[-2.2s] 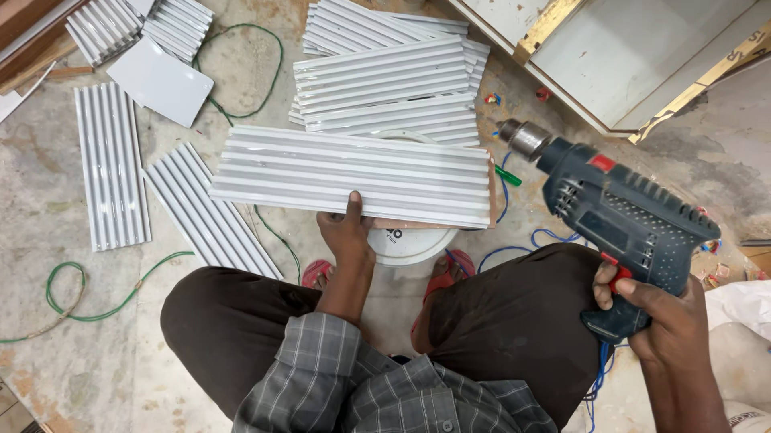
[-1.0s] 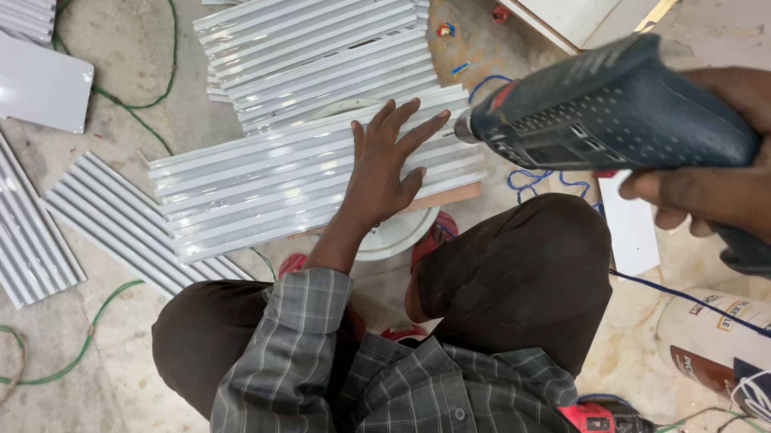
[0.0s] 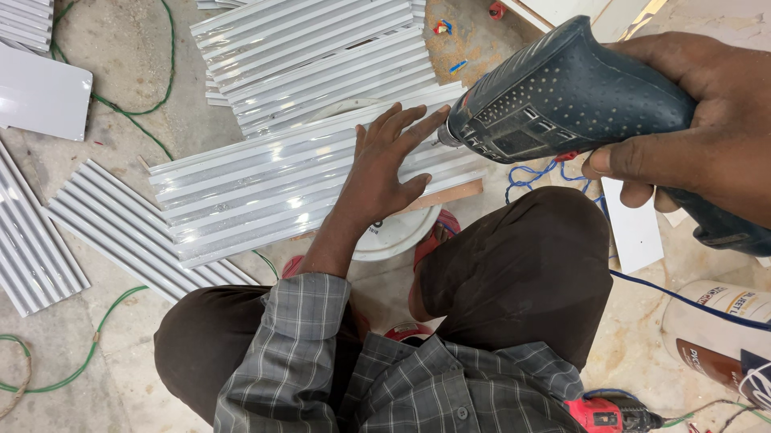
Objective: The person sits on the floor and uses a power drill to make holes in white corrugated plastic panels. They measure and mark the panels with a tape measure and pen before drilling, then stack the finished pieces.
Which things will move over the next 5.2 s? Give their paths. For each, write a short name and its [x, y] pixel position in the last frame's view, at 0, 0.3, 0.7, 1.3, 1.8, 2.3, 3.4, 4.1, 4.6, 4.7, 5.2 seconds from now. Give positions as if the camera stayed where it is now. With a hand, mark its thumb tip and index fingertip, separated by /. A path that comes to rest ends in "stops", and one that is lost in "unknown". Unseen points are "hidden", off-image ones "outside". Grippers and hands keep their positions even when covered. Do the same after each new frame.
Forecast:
dark blue power drill: [572, 108] [572, 109] [572, 109] [563, 112] [556, 109] [549, 111] [598, 129] [549, 189] [595, 139] [577, 126] [545, 109]
left hand: [428, 184]/[444, 114] [427, 184]/[442, 113] [426, 184]/[442, 114] [428, 184]/[442, 113] [427, 182]/[440, 112] [427, 181]/[438, 112] [424, 188]/[424, 158] [426, 188]/[424, 158] [424, 188]/[424, 160] [424, 190]/[423, 159] [438, 140]/[436, 112]
right hand: [595, 165]/[609, 74] [593, 162]/[605, 72] [602, 166]/[610, 76] [581, 164]/[593, 77] [569, 165]/[592, 83] [568, 166]/[588, 87] [627, 163]/[629, 149] [595, 173]/[601, 165] [606, 169]/[618, 160] [596, 177]/[620, 137] [579, 163]/[594, 80]

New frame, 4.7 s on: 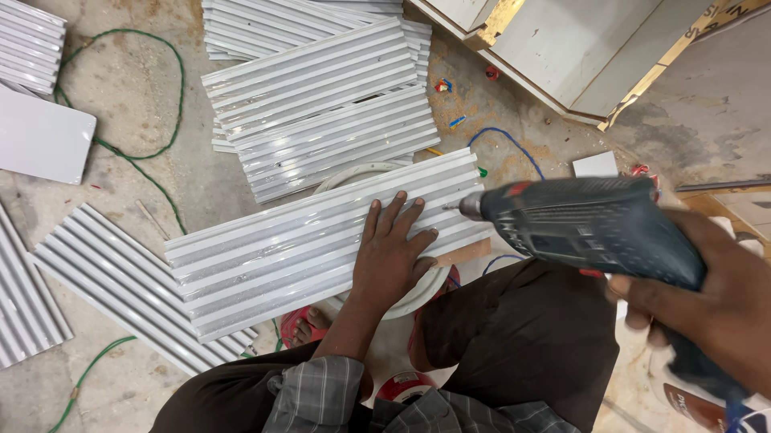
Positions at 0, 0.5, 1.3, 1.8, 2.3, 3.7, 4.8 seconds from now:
dark blue power drill: [590, 231] [565, 222] [564, 217] [567, 219] [554, 227] [555, 212] [551, 212]
left hand: [434, 267]/[435, 238] [451, 225]/[450, 198] [449, 218]/[453, 195] [449, 217]/[453, 195] [446, 217]/[450, 193] [433, 270]/[415, 183] [431, 269]/[416, 182]
right hand: [612, 287]/[630, 244] [600, 282]/[610, 198] [598, 283]/[606, 195] [590, 285]/[606, 199] [593, 295]/[604, 213] [590, 275]/[612, 202] [587, 277]/[609, 199]

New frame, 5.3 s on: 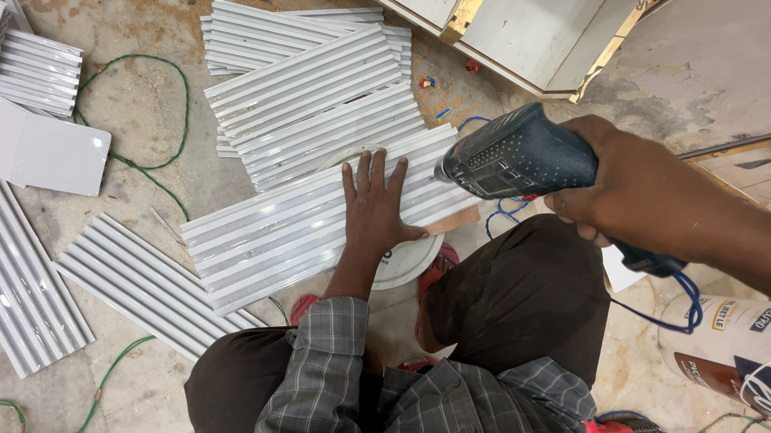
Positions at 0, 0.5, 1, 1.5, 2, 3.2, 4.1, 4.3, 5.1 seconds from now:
dark blue power drill: [520, 159] [519, 161] [520, 160] [518, 163] [518, 163] [519, 164] [522, 162] [592, 150] [604, 207]
left hand: [425, 241]/[402, 159] [425, 242]/[403, 161] [424, 240]/[403, 159] [424, 241]/[402, 161] [423, 242]/[403, 157] [425, 241]/[402, 155] [426, 237]/[405, 156] [426, 239]/[403, 156] [411, 250]/[397, 158]
right hand: [555, 208]/[570, 143] [555, 210]/[569, 143] [548, 208]/[566, 145] [545, 209]/[561, 152] [551, 212]/[568, 154] [551, 211]/[563, 152] [554, 206]/[559, 144] [649, 209]/[641, 170] [635, 265]/[609, 243]

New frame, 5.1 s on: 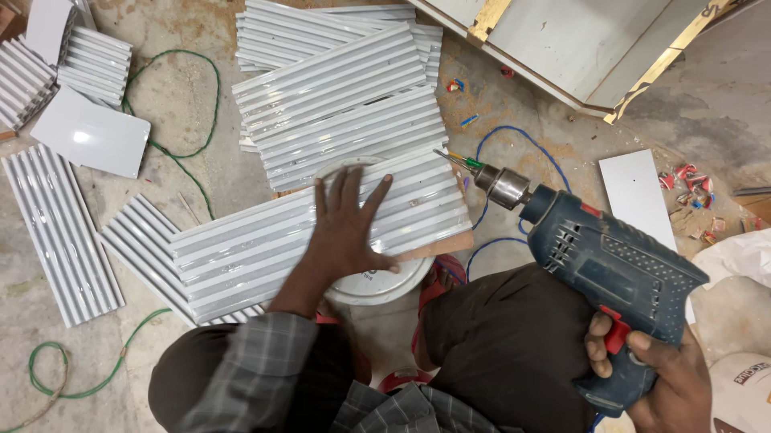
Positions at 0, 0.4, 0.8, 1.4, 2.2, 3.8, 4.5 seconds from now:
dark blue power drill: [608, 265] [591, 262] [595, 217] [525, 222] [504, 232] [528, 214] [528, 214]
white corrugated panel: [323, 238] [326, 210] [315, 109] [323, 105] stops
red tape measure: hidden hidden hidden [460, 200] [493, 196] [455, 159] [194, 309]
pen with purple cap: hidden hidden [468, 191] [468, 191] [468, 191] [542, 123] [171, 303]
left hand: [395, 274]/[387, 177] [351, 259]/[368, 175] [346, 149]/[366, 69] [528, 250]/[521, 214] [483, 225]/[490, 214] [466, 165]/[457, 151] [177, 278]/[168, 274]
right hand: [639, 340]/[617, 305] [625, 322]/[599, 290] [630, 274]/[605, 257] [541, 251]/[529, 240] [498, 255]/[499, 260] [520, 161]/[523, 148] [207, 322]/[202, 290]

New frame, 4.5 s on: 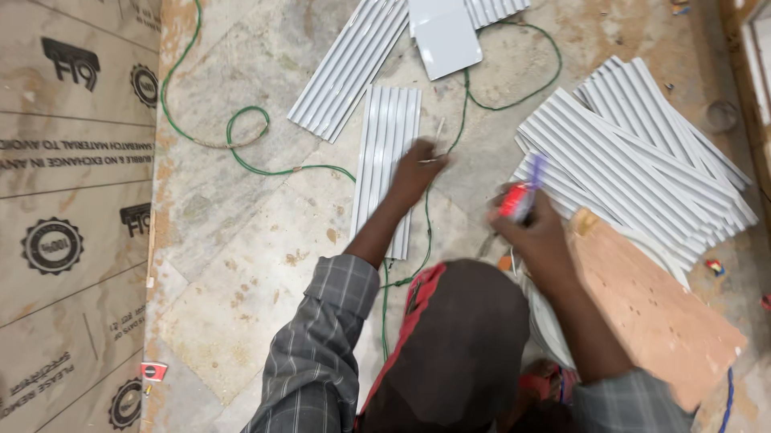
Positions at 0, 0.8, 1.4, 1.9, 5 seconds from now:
white corrugated panel: [388, 171] [375, 116] [407, 24] [647, 255] [630, 276]
red tape measure: [514, 202] [432, 279] [609, 302] hidden [632, 259]
pen with purple cap: [531, 186] [450, 247] [667, 279] [705, 365] outside
left hand: [449, 156]/[437, 144] [356, 163]/[351, 147] [432, 106]/[424, 90] [606, 266]/[599, 272] [638, 273]/[627, 262]
right hand: [492, 215]/[505, 192] [430, 262]/[426, 266] [603, 270]/[594, 249] [650, 353]/[684, 326] outside/[766, 359]

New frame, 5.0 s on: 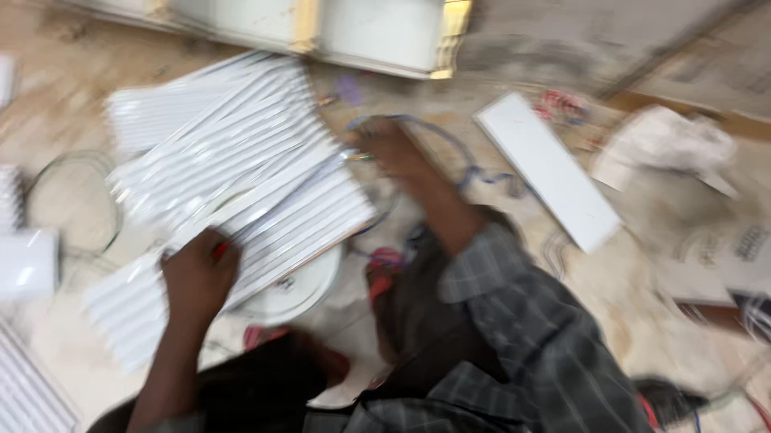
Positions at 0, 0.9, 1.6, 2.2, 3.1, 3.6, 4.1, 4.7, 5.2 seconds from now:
red tape measure: [220, 250] [250, 239] [254, 239] [260, 240] stops
pen with purple cap: [352, 102] [366, 137] [365, 141] [366, 142] [382, 132] [377, 174] [369, 188] stops
left hand: [235, 246]/[227, 251] [251, 237]/[248, 237] [253, 239]/[252, 239] [257, 242]/[254, 238] [261, 251]/[255, 245] stops
right hand: [345, 137]/[346, 137] [366, 163]/[367, 164] [365, 169]/[366, 164] [370, 173]/[370, 167] [364, 137]/[365, 147] [348, 194]/[348, 188] [343, 203]/[345, 196] stops

